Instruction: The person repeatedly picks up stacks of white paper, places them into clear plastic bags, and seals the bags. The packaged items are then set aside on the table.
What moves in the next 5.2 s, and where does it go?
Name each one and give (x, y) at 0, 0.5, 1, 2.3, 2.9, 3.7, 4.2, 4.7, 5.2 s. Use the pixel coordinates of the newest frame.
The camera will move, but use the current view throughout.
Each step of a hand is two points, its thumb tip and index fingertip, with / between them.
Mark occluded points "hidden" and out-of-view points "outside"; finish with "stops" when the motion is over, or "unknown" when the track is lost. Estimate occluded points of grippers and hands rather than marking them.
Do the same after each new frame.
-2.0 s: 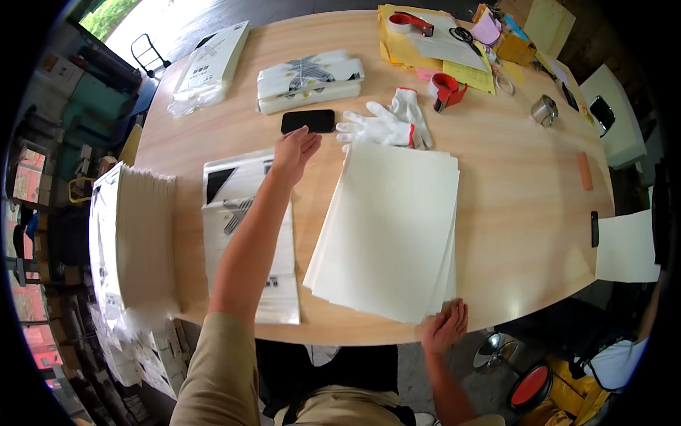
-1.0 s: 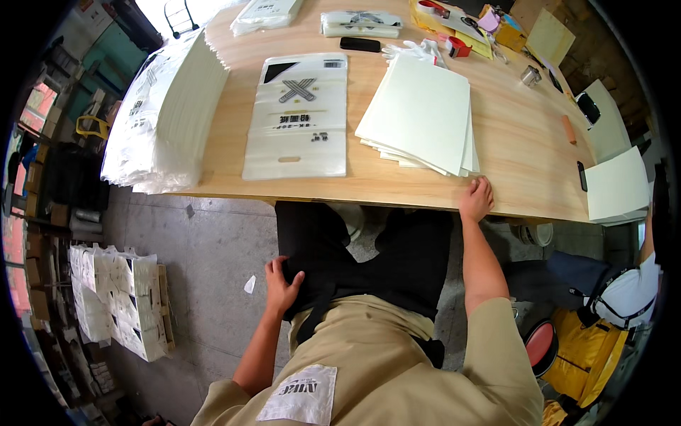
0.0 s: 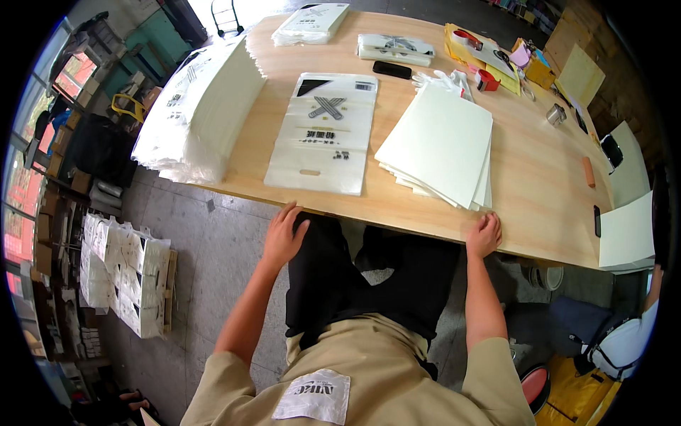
clear printed plastic bag: (322, 130) (322, 130) (322, 130) (322, 130) (323, 133) (321, 186) (334, 197) (345, 218) (357, 222)
left hand: (306, 224)/(298, 206) (295, 333)/(297, 329) (305, 332)/(304, 331) (329, 195)/(326, 179) (329, 178)/(327, 178) (307, 171)/(302, 165) (350, 219)/(352, 214) (382, 265)/(384, 258) (408, 298)/(409, 292)
right hand: (483, 217)/(489, 215) (484, 225)/(490, 221) (486, 233)/(493, 228) (481, 224)/(492, 215) (390, 243)/(388, 240) (364, 213)/(367, 221) (363, 257)/(358, 248) (354, 230)/(358, 212) (350, 208)/(357, 188)

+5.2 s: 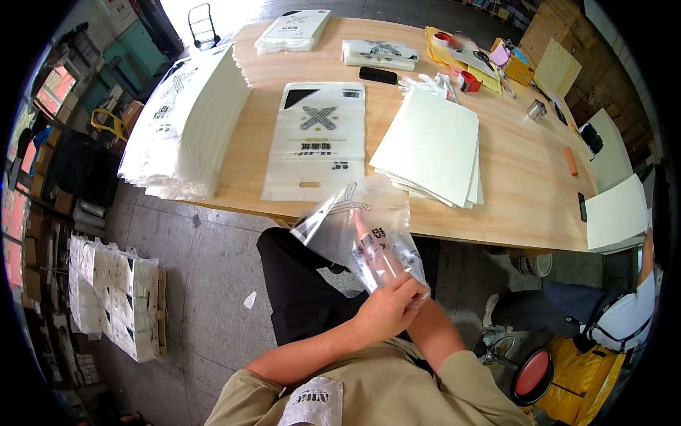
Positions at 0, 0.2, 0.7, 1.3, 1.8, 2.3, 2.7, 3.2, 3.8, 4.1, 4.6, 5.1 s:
clear printed plastic bag: (362, 229) (354, 212) (360, 211) (366, 203) (329, 188) (308, 163) (321, 158) (321, 158) (321, 158) (317, 159) (321, 153) (311, 159)
batch of white paper sheets: (430, 145) (430, 145) (430, 145) (430, 145) (430, 145) (430, 145) (430, 145) (445, 173) (472, 175) (458, 235) (379, 285) (395, 261)
left hand: (421, 297)/(422, 291) (418, 302)/(419, 295) (423, 315)/(425, 308) (341, 265)/(318, 228) (286, 180)/(298, 182) (266, 160)/(273, 164) (252, 159)/(247, 146) (393, 268)/(397, 262) (333, 227)/(338, 199) (325, 193)/(320, 194) (336, 196)/(339, 187) (320, 220)/(326, 214)
right hand: (351, 216)/(355, 194) (346, 194)/(351, 171) (353, 194)/(361, 171) (348, 171)/(357, 148) (342, 208)/(352, 176) (458, 223)/(454, 225) (456, 202)/(455, 211) (476, 228)/(464, 221) (488, 237)/(487, 228) (504, 298)/(502, 283) (458, 310)/(446, 296) (466, 306)/(463, 290)

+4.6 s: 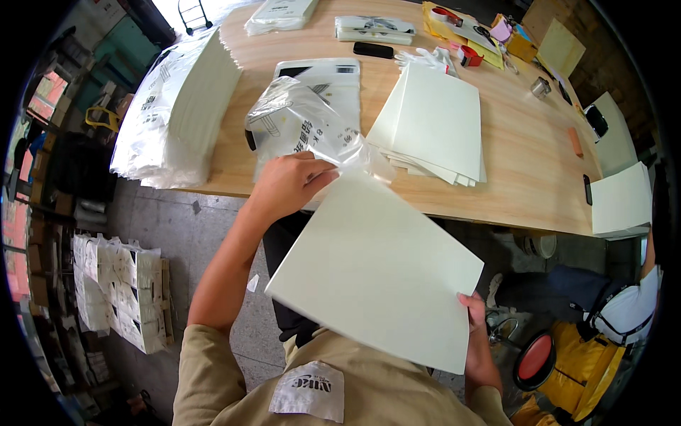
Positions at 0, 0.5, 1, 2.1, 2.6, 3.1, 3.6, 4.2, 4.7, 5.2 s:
clear printed plastic bag: (309, 130) (298, 137) (311, 141) (299, 142) (294, 139) (285, 140) (293, 149) (294, 147) (292, 147) (299, 149)
batch of white paper sheets: (378, 268) (392, 242) (396, 238) (399, 247) (395, 248) (386, 248) (392, 244) (392, 241) (389, 238) (394, 235)
left hand: (329, 175)/(332, 166) (313, 201)/(319, 194) (324, 214)/(340, 200) (312, 203)/(295, 198) (304, 190)/(290, 193) (291, 183)/(277, 194) (292, 209)/(290, 203) (291, 220)/(291, 213) (295, 228)/(295, 221) (308, 239)/(307, 232)
right hand: (461, 295)/(449, 280) (469, 291)/(466, 273) (466, 286)/(465, 269) (470, 285)/(467, 267) (472, 286)/(469, 268) (469, 285)/(464, 267) (467, 283)/(464, 266) (466, 283)/(463, 264) stops

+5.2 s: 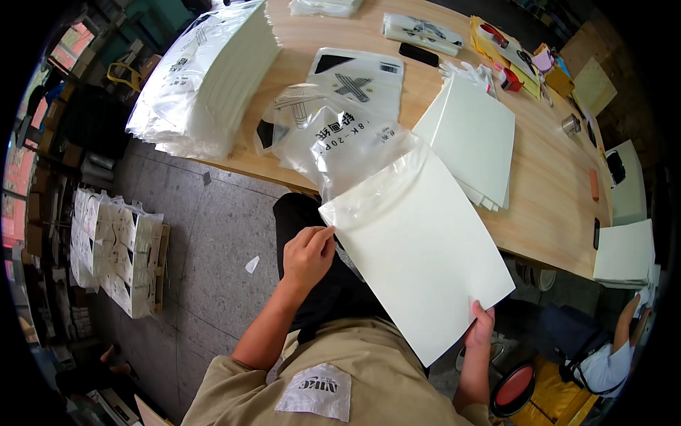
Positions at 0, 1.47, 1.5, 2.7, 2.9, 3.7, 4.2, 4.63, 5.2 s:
clear printed plastic bag: (343, 144) (326, 156) (323, 157) (321, 155) (316, 159) (323, 148) (318, 155) (304, 164) (326, 149)
batch of white paper sheets: (419, 248) (411, 270) (410, 270) (411, 266) (408, 265) (412, 259) (406, 255) (395, 255) (401, 250)
left hand: (329, 236)/(331, 229) (403, 195)/(399, 186) (402, 194)/(397, 187) (373, 212)/(367, 196) (362, 218)/(357, 205) (321, 227)/(326, 216) (321, 240)/(318, 228) (346, 211)/(349, 194) (377, 200)/(381, 191)
right hand: (474, 302)/(477, 283) (464, 317)/(469, 296) (464, 318)/(468, 297) (463, 313)/(465, 296) (461, 311)/(462, 295) (465, 308)/(466, 290) (462, 306)/(463, 288) stops

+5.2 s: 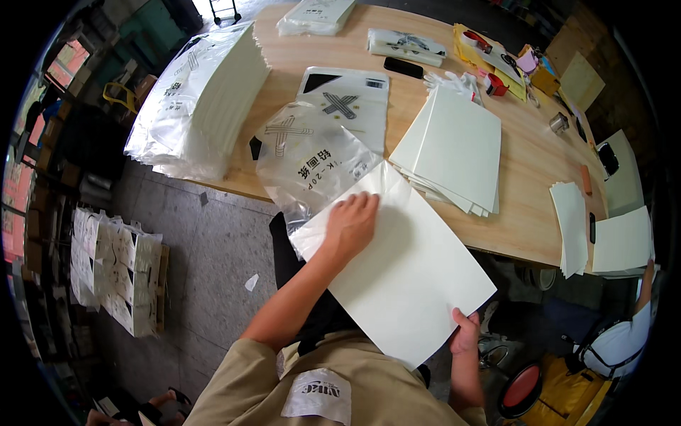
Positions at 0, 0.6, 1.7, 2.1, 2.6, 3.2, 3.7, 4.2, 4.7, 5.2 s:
clear printed plastic bag: (316, 168) (314, 169) (331, 170) (358, 157) (327, 169) (346, 166) (347, 170) (360, 171) (373, 173) (365, 178)
batch of white paper sheets: (394, 261) (390, 255) (394, 254) (408, 233) (396, 246) (396, 242) (390, 244) (393, 246) (405, 223) (392, 235)
left hand: (367, 214)/(371, 205) (348, 236)/(350, 213) (397, 209)/(405, 203) (331, 226)/(337, 214) (392, 195)/(393, 180) (404, 216)/(413, 203) (406, 207)/(412, 194) (416, 233)/(426, 217) (370, 257)/(375, 249) (423, 231)/(427, 224)
right hand: (455, 310)/(455, 292) (445, 302)/(446, 285) (437, 312)/(437, 290) (438, 308)/(434, 290) (431, 314)/(428, 297) (424, 314)/(425, 293) (419, 314)/(421, 294) (416, 316)/(420, 298) (426, 302)/(427, 285) (415, 306)/(424, 284)

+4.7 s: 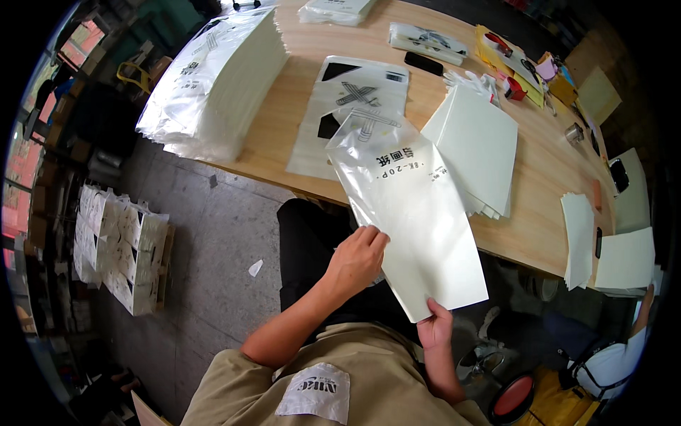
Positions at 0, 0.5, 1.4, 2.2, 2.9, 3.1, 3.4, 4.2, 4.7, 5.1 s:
clear printed plastic bag: (388, 165) (380, 169) (402, 173) (398, 172) (391, 164) (389, 169) (388, 176) (383, 192) (379, 185) (371, 191)
batch of white paper sheets: (415, 218) (401, 229) (418, 210) (417, 226) (404, 199) (404, 200) (399, 195) (386, 189) (381, 182) (370, 187)
left hand: (379, 249)/(384, 242) (434, 227)/(438, 220) (371, 249)/(362, 212) (290, 100)/(266, 84) (406, 253)/(414, 245) (401, 253)/(401, 248) (402, 259)/(400, 253) (407, 279)/(410, 272) (401, 280)/(407, 271) (378, 273)/(382, 264)
right hand: (430, 300)/(433, 282) (419, 303)/(430, 282) (428, 287)/(435, 266) (440, 301)/(436, 281) (420, 275)/(429, 252) (420, 273)/(428, 252) (416, 262)/(421, 243) (399, 257)/(388, 249) (388, 249)/(387, 238) (388, 233)/(375, 227)

